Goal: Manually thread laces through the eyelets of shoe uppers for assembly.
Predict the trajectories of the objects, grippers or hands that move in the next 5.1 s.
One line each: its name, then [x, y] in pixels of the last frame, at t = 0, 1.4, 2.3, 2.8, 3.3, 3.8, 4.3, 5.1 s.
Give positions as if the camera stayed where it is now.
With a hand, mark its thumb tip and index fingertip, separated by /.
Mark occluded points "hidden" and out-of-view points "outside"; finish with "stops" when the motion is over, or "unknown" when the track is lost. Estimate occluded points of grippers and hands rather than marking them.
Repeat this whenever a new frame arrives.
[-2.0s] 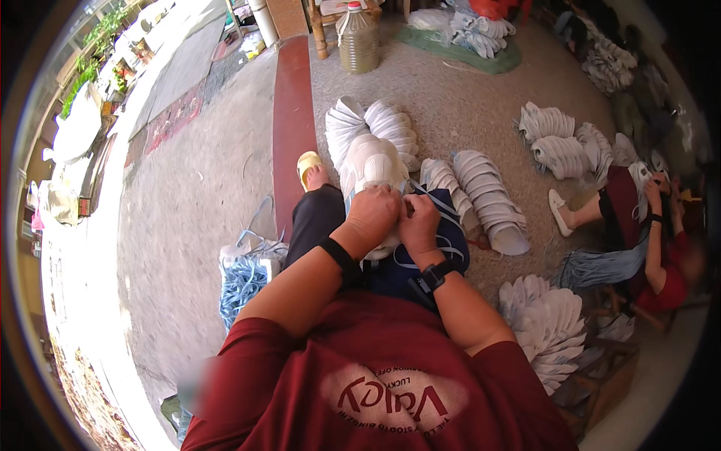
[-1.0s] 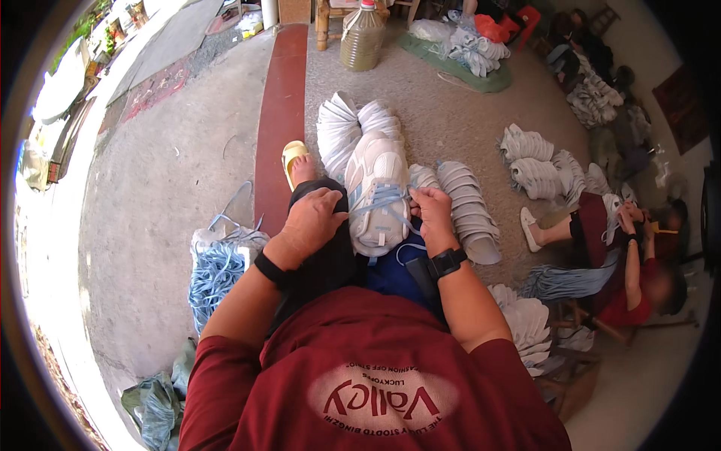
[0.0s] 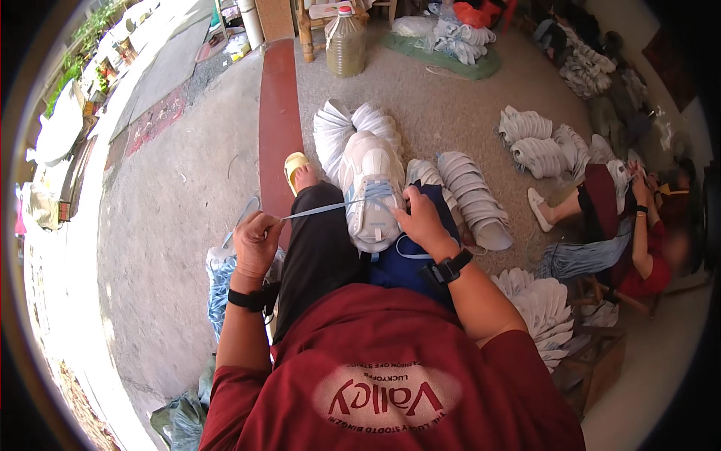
left hand: [280, 223]/[274, 227] [221, 256]/[221, 268] [350, 193]/[349, 194] [347, 191]/[345, 195] [352, 195]/[351, 198] [361, 193]/[357, 196] [360, 191]/[356, 191] [363, 196]/[353, 200]
right hand: [393, 211]/[405, 199] [498, 254]/[500, 257] [395, 192]/[401, 192] [395, 204]/[402, 199] [402, 204]/[402, 202] [384, 222]/[383, 220] [379, 204]/[374, 199] [380, 200]/[373, 196]

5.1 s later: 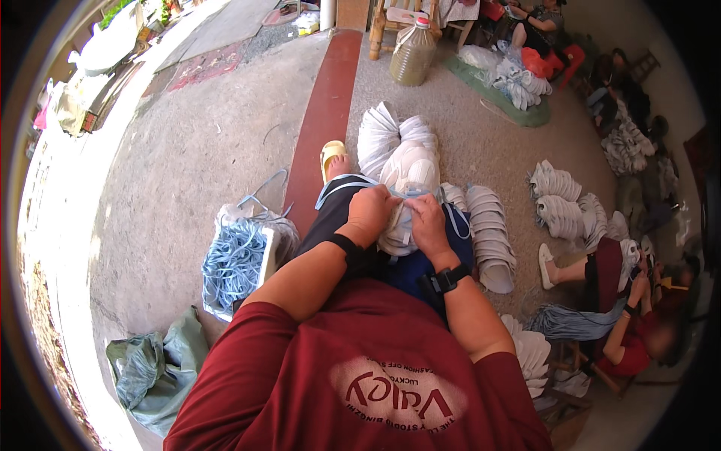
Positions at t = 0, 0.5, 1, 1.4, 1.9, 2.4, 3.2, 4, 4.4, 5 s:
light blue shoelace: [412, 194] [409, 193] [403, 196] [416, 197] [412, 198] [414, 197] [413, 198] [415, 198] [417, 198] [430, 202]
left hand: [397, 200]/[386, 201] [389, 207]/[390, 201] [388, 205]/[391, 196] [406, 217]/[408, 211] [395, 216]/[392, 217] [395, 213]/[392, 214] [390, 211]/[385, 212] [395, 212]/[399, 211] [404, 213]/[405, 210] [429, 203]/[429, 199]
right hand: [413, 208]/[407, 203] [400, 210]/[402, 209] [405, 210]/[405, 211] [428, 221]/[429, 219] [423, 220]/[423, 217] [428, 211]/[426, 214] [428, 212]/[427, 213] [429, 211]/[427, 211] [432, 211]/[429, 211] [434, 208]/[434, 210]

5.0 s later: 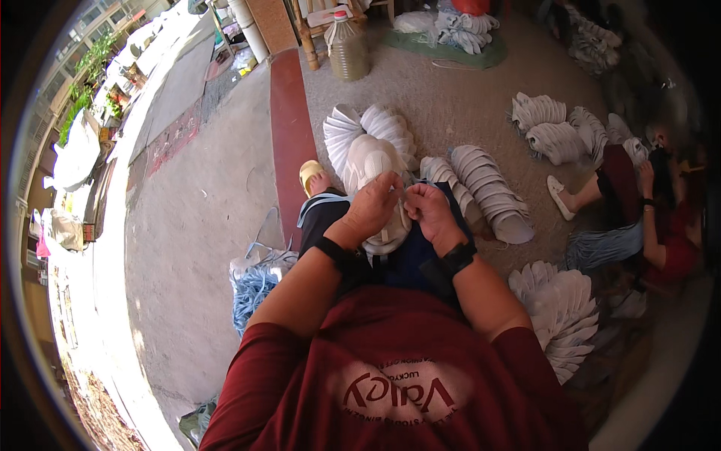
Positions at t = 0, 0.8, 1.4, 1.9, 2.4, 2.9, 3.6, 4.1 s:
light blue shoelace: [399, 189] [383, 195] [380, 193] [383, 194] stops
left hand: [397, 192]/[394, 188] [415, 275]/[413, 270] [405, 277]/[397, 272] [374, 220]/[372, 211] [376, 208]/[374, 206] [362, 188]/[364, 193] [300, 220]/[295, 210] [370, 204]/[365, 208]
right hand: [406, 193]/[407, 195] [401, 206]/[404, 206] [400, 208]/[401, 206] [396, 210]/[396, 207] [393, 207]/[393, 204] [386, 215]/[381, 208] [468, 211]/[474, 208] [403, 192]/[405, 192]

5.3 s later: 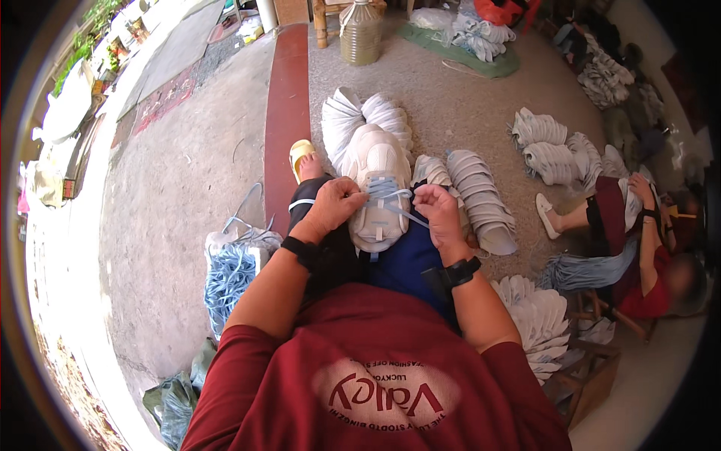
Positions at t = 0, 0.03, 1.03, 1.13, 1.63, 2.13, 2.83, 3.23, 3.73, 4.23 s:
left hand: [365, 198]/[355, 201] [365, 198]/[355, 201] [353, 197]/[340, 198] [348, 206]/[338, 208] [321, 233]/[312, 239] [311, 241]/[306, 241] [311, 232]/[311, 224] [309, 230]/[307, 223] [290, 216]/[290, 211] [307, 224]/[311, 218]
right hand: [417, 202]/[417, 191] [413, 203]/[414, 192] [411, 195]/[419, 197] [413, 194]/[419, 195] [397, 203]/[407, 191] [401, 206]/[407, 195] [393, 200]/[389, 194] [410, 193]/[412, 182] [401, 200]/[403, 193] [396, 188]/[400, 194]

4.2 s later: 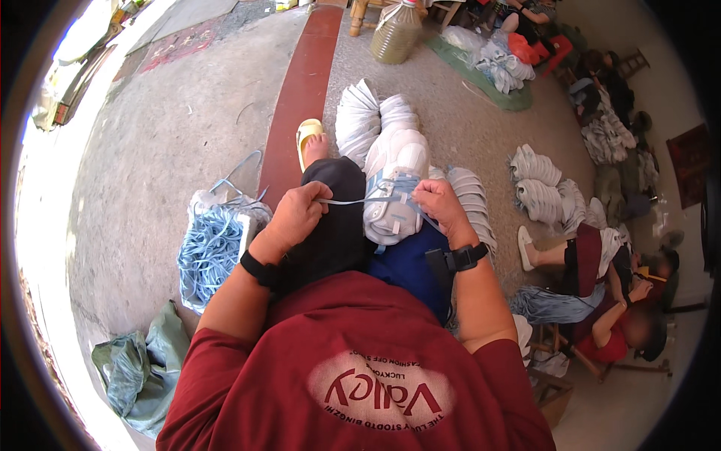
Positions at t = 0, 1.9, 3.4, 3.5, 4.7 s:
left hand: [324, 202]/[327, 197] [325, 106]/[327, 108] [341, 198]/[339, 197] [341, 194]/[339, 194] [390, 192]/[385, 191]
right hand: [416, 189]/[418, 195] [412, 201]/[410, 197] [458, 229]/[459, 233] [458, 230]/[459, 234] [411, 203]/[422, 208]

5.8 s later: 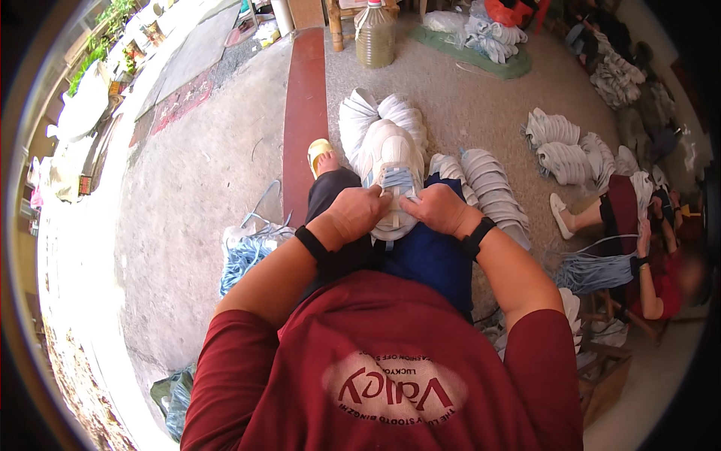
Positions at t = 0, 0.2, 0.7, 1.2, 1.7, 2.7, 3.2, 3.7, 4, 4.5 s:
left hand: [384, 212]/[381, 207] [367, 198]/[364, 196] [233, 251]/[233, 252] [200, 257]/[200, 259] [266, 235]/[263, 243] [359, 195]/[350, 201] [368, 191]/[369, 196] [372, 190]/[369, 194] [377, 190]/[372, 192] [378, 195]/[378, 194]
right hand: [414, 207]/[404, 201] [431, 208]/[417, 196] [529, 284]/[528, 285] [590, 273]/[589, 273] [487, 241]/[490, 247] [415, 186]/[417, 193] [411, 195]/[416, 192] [400, 204]/[399, 202] [393, 202]/[388, 195] [387, 194]/[385, 190]

